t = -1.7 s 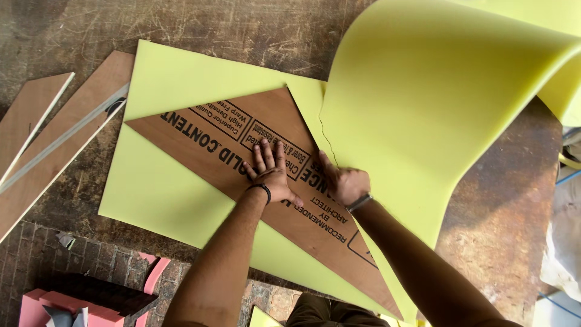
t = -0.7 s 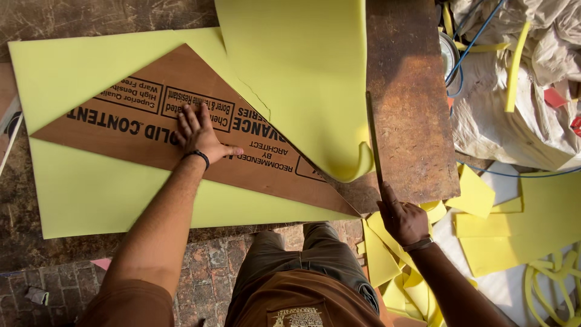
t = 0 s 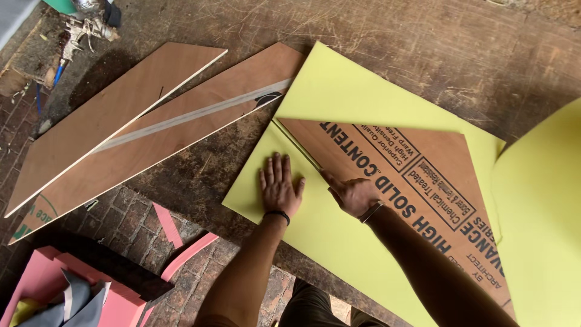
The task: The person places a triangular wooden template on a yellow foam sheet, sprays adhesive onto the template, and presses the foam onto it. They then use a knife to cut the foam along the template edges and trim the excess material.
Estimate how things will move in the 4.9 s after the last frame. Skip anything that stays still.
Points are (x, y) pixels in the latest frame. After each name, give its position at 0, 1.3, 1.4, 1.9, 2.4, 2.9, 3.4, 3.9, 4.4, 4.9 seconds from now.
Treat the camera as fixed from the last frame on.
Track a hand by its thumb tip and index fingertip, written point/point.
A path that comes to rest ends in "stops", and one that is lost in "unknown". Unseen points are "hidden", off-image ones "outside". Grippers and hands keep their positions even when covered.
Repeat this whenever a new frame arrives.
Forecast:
printed triangular plywood template: (418, 186) (418, 186) (418, 186) (418, 186) (418, 186) (418, 186) (410, 239) (356, 248) (297, 248) (312, 219)
long flat metal knife: (301, 150) (403, 255) (402, 253) outside outside (484, 277) (462, 254) (529, 245) (454, 255) (350, 131)
long pointed yellow foam offcut: (300, 213) (300, 213) (300, 213) (300, 213) (324, 235) (143, 305) (212, 250) stops
wedge-shaped yellow foam offcut: (363, 95) (363, 95) (363, 95) (363, 95) (363, 95) (363, 95) (365, 104) (387, 128) (379, 159) (370, 144)
left hand: (301, 178)/(283, 155) (370, 227)/(350, 202) (399, 270)/(374, 233) (397, 276)/(365, 247) (358, 283)/(347, 273) outside outside outside (203, 300)/(183, 294) (330, 126)/(315, 107)
right hand: (330, 189)/(324, 168) (430, 293)/(418, 267) (433, 292)/(422, 270) outside outside (506, 318)/(506, 311) (480, 296)/(474, 297) (533, 292)/(530, 291) (468, 298)/(467, 295) (360, 174)/(363, 151)

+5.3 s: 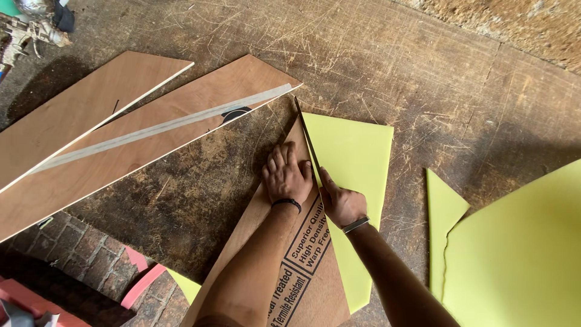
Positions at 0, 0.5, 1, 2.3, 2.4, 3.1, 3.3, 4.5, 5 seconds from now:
printed triangular plywood template: (295, 254) (295, 254) (295, 254) (269, 280) (259, 286) outside outside outside outside
long flat metal knife: (309, 147) (313, 154) (311, 165) (349, 290) (361, 304) outside outside outside outside
wedge-shaped yellow foam offcut: (354, 177) (354, 177) (354, 177) (354, 177) (354, 177) (354, 177) (354, 177) (354, 177) (362, 199)
left hand: (307, 162)/(289, 140) (306, 161)/(288, 139) (304, 162)/(287, 141) (211, 294)/(197, 312) (197, 300)/(188, 321) outside outside outside (367, 317)/(366, 278)
right hand: (323, 185)/(323, 166) (325, 189)/(320, 168) (322, 208)/(320, 181) (362, 325)/(364, 314) outside outside outside outside outside

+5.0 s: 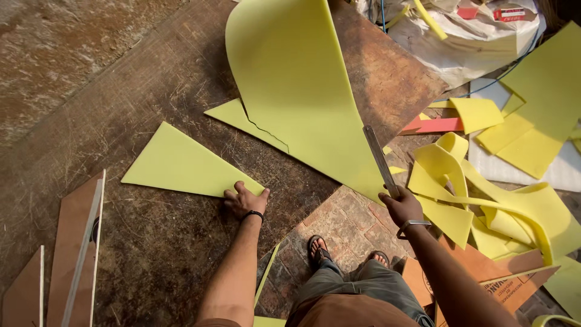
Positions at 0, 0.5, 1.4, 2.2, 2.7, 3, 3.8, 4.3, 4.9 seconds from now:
long flat metal knife: (380, 162) (288, 201) (360, 117) (299, 188) (306, 197) (288, 188) (163, 160) stops
large yellow foam sheet: (295, 82) (303, 91) (328, 119) (304, 156) (323, 149) stops
wedge-shaped yellow foam offcut: (182, 165) (227, 239) (245, 321) stops
small torn yellow foam scrap: (232, 115) (232, 115) (232, 115) (232, 115) (201, 158) (172, 160) (98, 131) stops
long plywood template with white stripe: (80, 245) (80, 245) (80, 245) (80, 245) (80, 245) (80, 245) outside outside outside
left hand: (266, 195)/(241, 185) (235, 306)/(239, 305) (314, 244)/(318, 247) (193, 276)/(185, 281) (178, 217)/(173, 214) (139, 218)/(137, 219) outside outside outside
right hand: (381, 197)/(389, 189) (317, 230)/(316, 232) (362, 155)/(365, 158) (320, 213)/(328, 213) (314, 224)/(324, 232) (296, 221)/(304, 222) (165, 244)/(169, 239) (137, 326)/(142, 316) (134, 303)/(141, 298)

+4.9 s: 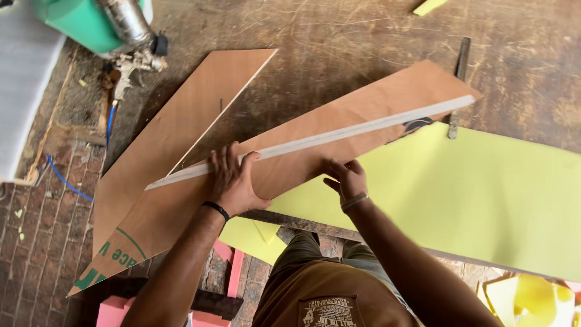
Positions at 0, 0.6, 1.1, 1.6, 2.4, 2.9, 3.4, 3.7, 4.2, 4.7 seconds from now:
long plywood template with white stripe: (290, 159) (464, 223) (479, 229) (467, 228) (474, 206) (438, 196) stops
metal spray gun: (134, 50) (134, 50) (134, 50) (134, 50) (134, 50) (134, 50) (126, 37) (142, 39) (269, 84) (481, 220)
blue air hose: (68, 182) (68, 182) (68, 182) (68, 182) (68, 182) (68, 182) (68, 182) (48, 160) (40, 231) (155, 251)
left hand: (267, 203)/(255, 150) (443, 254)/(459, 205) (373, 168)/(361, 147) (339, 161)/(329, 144) (383, 186)/(379, 168) (220, 159)/(204, 146) (127, 76)/(108, 66) (136, 79)/(131, 86) (237, 146)/(240, 134) (369, 281)/(374, 247)
right hand: (333, 160)/(335, 161) (500, 255)/(497, 256) (505, 259)/(502, 260) (489, 253)/(482, 255) (461, 216)/(455, 215) (358, 173)/(356, 171) (248, 154)/(251, 150) (262, 167)/(261, 163) (237, 155)/(270, 118) (409, 237)/(456, 230)

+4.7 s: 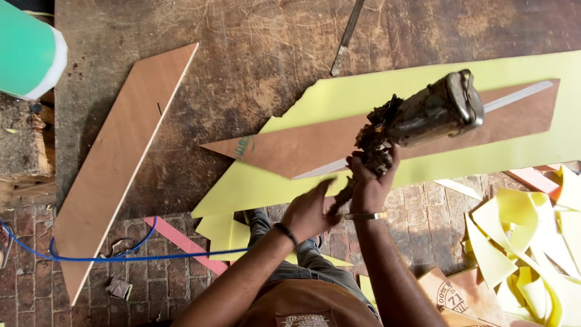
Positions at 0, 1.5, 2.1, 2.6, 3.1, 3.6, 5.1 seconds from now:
metal spray gun: (404, 127) (407, 117) outside outside (528, 149) (397, 126) outside
blue air hose: (136, 258) (225, 245) (318, 222) (373, 213) (285, 213) (239, 230) (360, 224)
left hand: (339, 215)/(335, 186) (270, 228)/(267, 227) (348, 224)/(349, 212) (375, 216)/(372, 213) (324, 218)/(320, 207) (290, 233)/(287, 217) (360, 226)/(358, 214)
right hand: (356, 163)/(390, 143) (389, 160)/(400, 138) outside outside (497, 185)/(501, 174) (392, 174)/(400, 148) outside

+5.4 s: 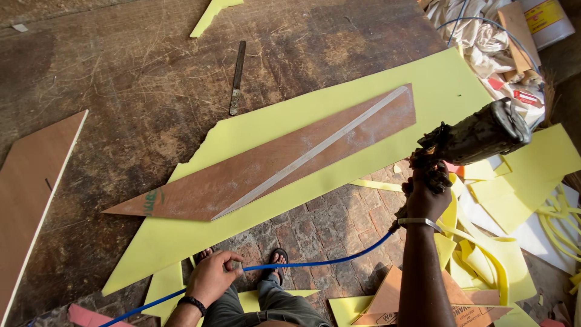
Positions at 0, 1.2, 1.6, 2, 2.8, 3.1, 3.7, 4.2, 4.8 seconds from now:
long plywood template with white stripe: (277, 162) (277, 162) (277, 162) (277, 162) (277, 162) (277, 162) (277, 162) (277, 162) (310, 154)
metal spray gun: (449, 148) (71, 159) outside outside outside outside outside stops
blue air hose: (247, 269) outside outside outside outside outside outside stops
left hand: (241, 274)/(239, 263) outside outside outside outside outside outside (189, 220)/(187, 216) (212, 239)/(201, 232)
right hand: (416, 171)/(427, 163) (79, 212)/(90, 173) outside outside outside outside (62, 221)/(68, 215) (287, 198)/(289, 193) (322, 185)/(321, 181)

